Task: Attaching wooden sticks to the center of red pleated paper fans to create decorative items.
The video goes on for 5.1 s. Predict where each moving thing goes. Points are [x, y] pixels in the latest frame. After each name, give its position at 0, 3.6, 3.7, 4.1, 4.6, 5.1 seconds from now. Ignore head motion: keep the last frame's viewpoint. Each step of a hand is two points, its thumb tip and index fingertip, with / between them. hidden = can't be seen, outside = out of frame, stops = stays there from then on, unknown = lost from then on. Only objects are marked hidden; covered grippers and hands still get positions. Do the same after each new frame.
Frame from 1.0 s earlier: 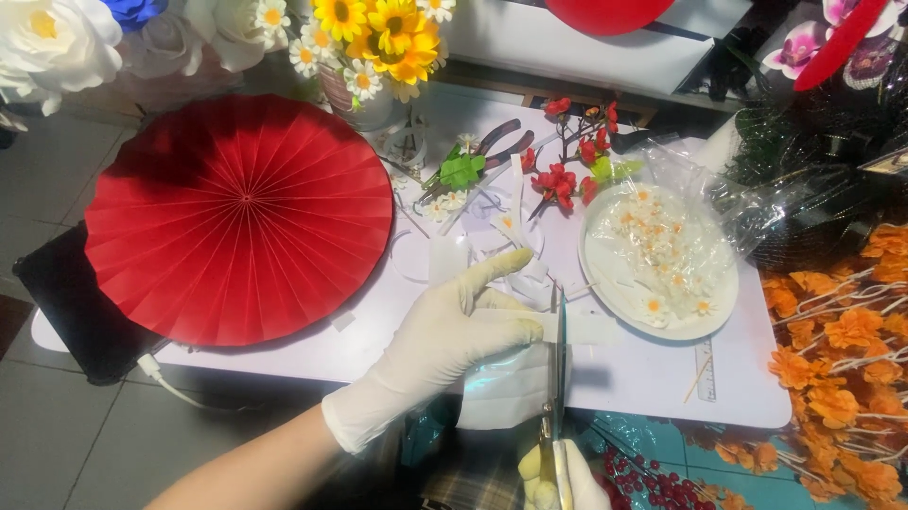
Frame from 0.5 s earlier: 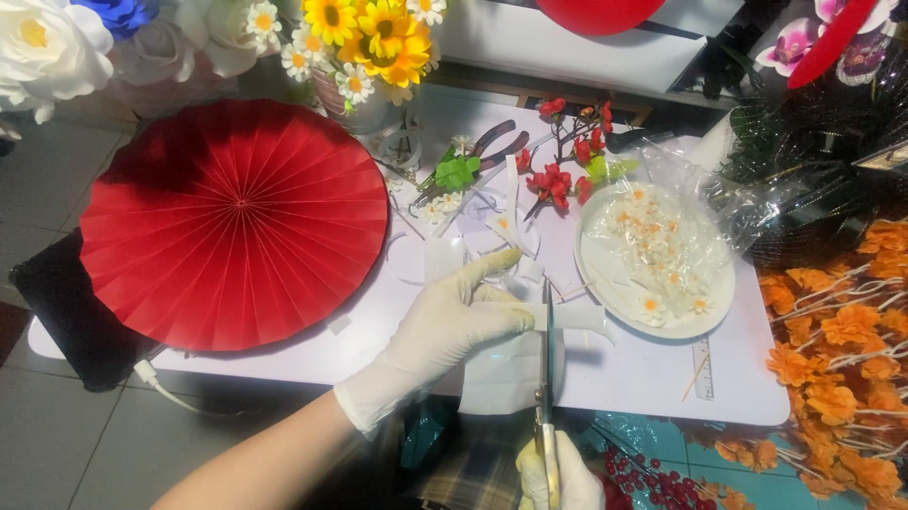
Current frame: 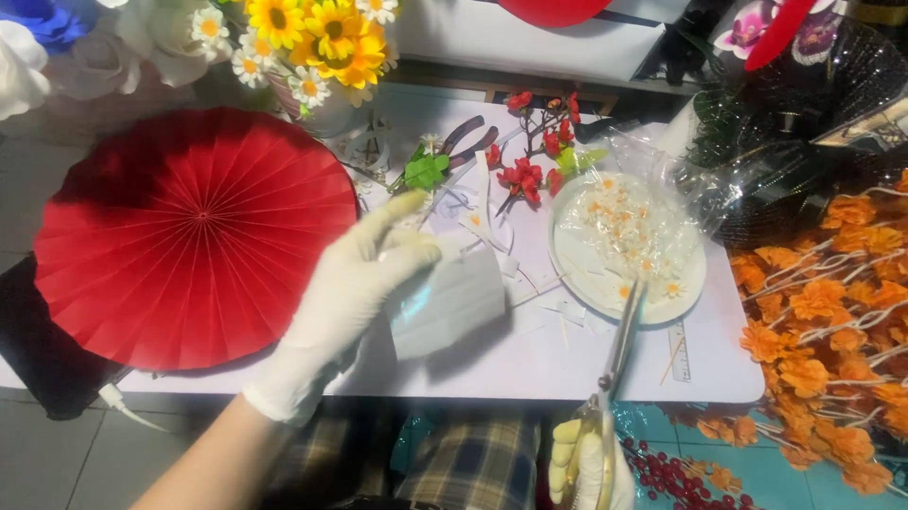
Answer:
gold-handled scissors: [600, 402] hidden [540, 429] [714, 411] [713, 348] [704, 351]
white glossy adhesive sheet: [447, 299] [458, 226] stops
small white adhesive square: hidden [492, 348] [500, 335] [476, 354] [475, 364] [478, 376]
left hand: [438, 251]/[421, 194] [497, 338]/[492, 277] [497, 331]/[488, 274] [468, 356]/[475, 342] [464, 369]/[474, 329] [468, 377]/[469, 340]

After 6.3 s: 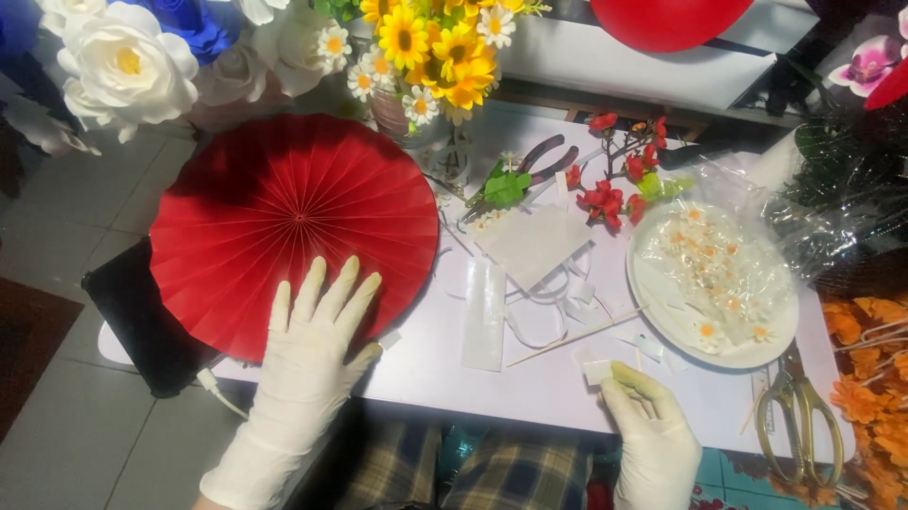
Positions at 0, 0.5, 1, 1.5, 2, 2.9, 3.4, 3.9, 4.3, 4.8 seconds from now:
red pleated paper fan: [299, 220] [258, 192] [431, 279] [478, 302] [504, 309] stops
small white adhesive square: [597, 371] [601, 375] [656, 383] [715, 419] [648, 408] [595, 401] [553, 413] [555, 447] [558, 464] [558, 474]
left hand: [372, 342]/[374, 276] [299, 267]/[305, 249] [410, 448]/[467, 436] outside/[513, 471] [346, 418]/[317, 374] [440, 430]/[448, 433] [534, 426]/[534, 413] [551, 444]/[545, 432] [554, 458]/[548, 403] [560, 461]/[557, 410]
right hand: [604, 382]/[620, 367] [607, 386]/[624, 372] [656, 390]/[676, 384] [714, 420]/[737, 419] [648, 417]/[667, 407] [596, 414]/[620, 398] [554, 438]/[581, 438] [562, 446]/[591, 420] [574, 454]/[599, 432] [577, 463]/[599, 433]

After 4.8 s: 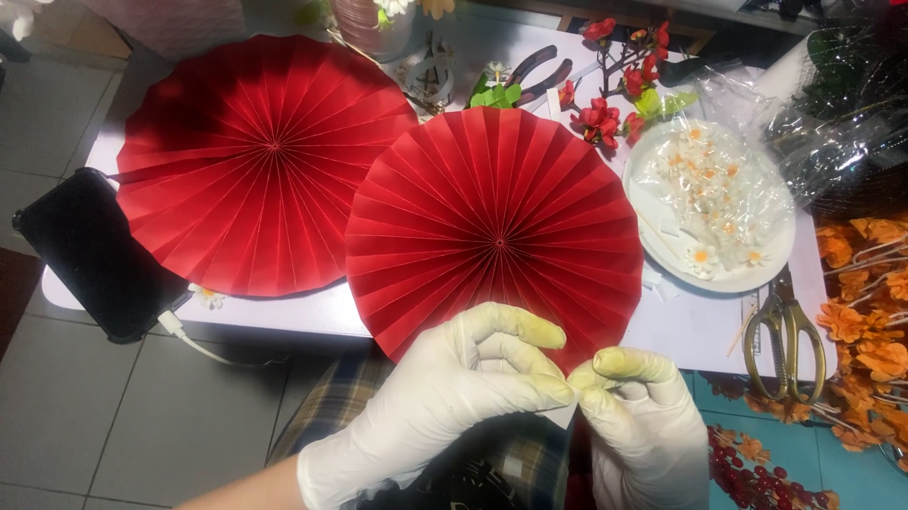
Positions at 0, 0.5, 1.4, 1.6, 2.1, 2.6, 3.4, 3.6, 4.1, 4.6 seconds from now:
small white adhesive square: [563, 408] [579, 370] [583, 383] [590, 378] [640, 380] [679, 321] hidden hidden hidden hidden
left hand: [570, 395]/[564, 343] [552, 377]/[542, 315] [581, 372]/[569, 294] [579, 362]/[565, 289] [572, 348]/[555, 282] [573, 349]/[557, 288] [564, 370]/[558, 296] [568, 383]/[566, 305] [571, 386]/[571, 317] [459, 290]/[444, 225]
right hand: [579, 396]/[603, 366] [596, 370]/[635, 371] [590, 380]/[627, 407] [606, 386]/[639, 398] [657, 386]/[688, 394] [683, 327]/[706, 320] [583, 385]/[660, 307] [583, 370]/[661, 286] [580, 395]/[633, 331] [516, 263]/[534, 235]

